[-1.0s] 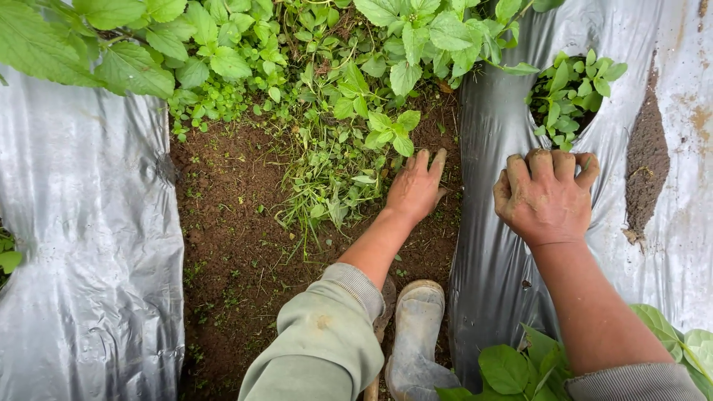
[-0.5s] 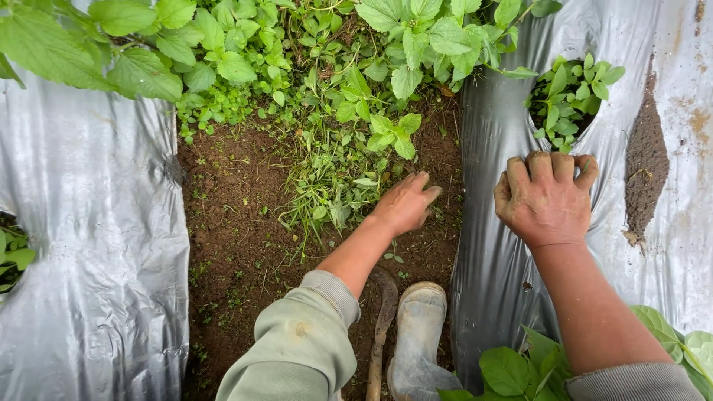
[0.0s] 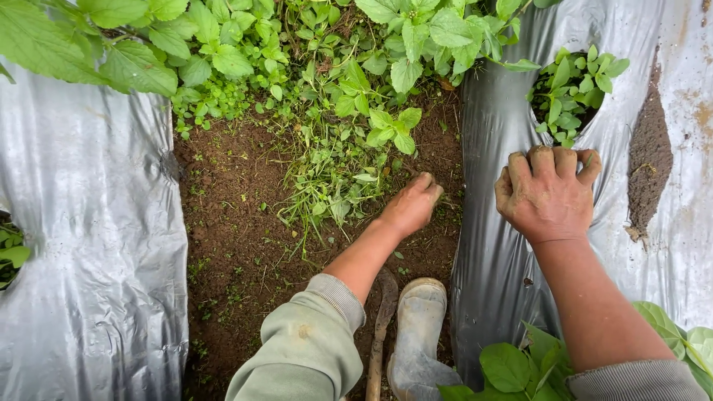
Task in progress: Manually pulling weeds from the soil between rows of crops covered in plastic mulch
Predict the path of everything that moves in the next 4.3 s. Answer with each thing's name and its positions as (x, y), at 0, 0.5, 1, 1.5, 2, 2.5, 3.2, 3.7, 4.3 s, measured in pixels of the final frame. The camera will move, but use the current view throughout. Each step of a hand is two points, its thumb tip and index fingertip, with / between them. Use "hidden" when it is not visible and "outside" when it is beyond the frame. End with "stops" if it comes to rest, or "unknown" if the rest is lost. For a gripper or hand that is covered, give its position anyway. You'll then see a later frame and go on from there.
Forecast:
small green weed sprigs: (442, 202) (458, 215) hidden hidden hidden hidden (414, 211) (414, 211) (394, 210)
left hand: (410, 207)/(441, 188) (446, 226)/(459, 214) (437, 217)/(444, 194) (413, 195)/(431, 185) (414, 186)/(425, 179) (404, 172)/(417, 168) (395, 200)/(416, 182) (400, 202)/(429, 164) (381, 203)/(390, 207)

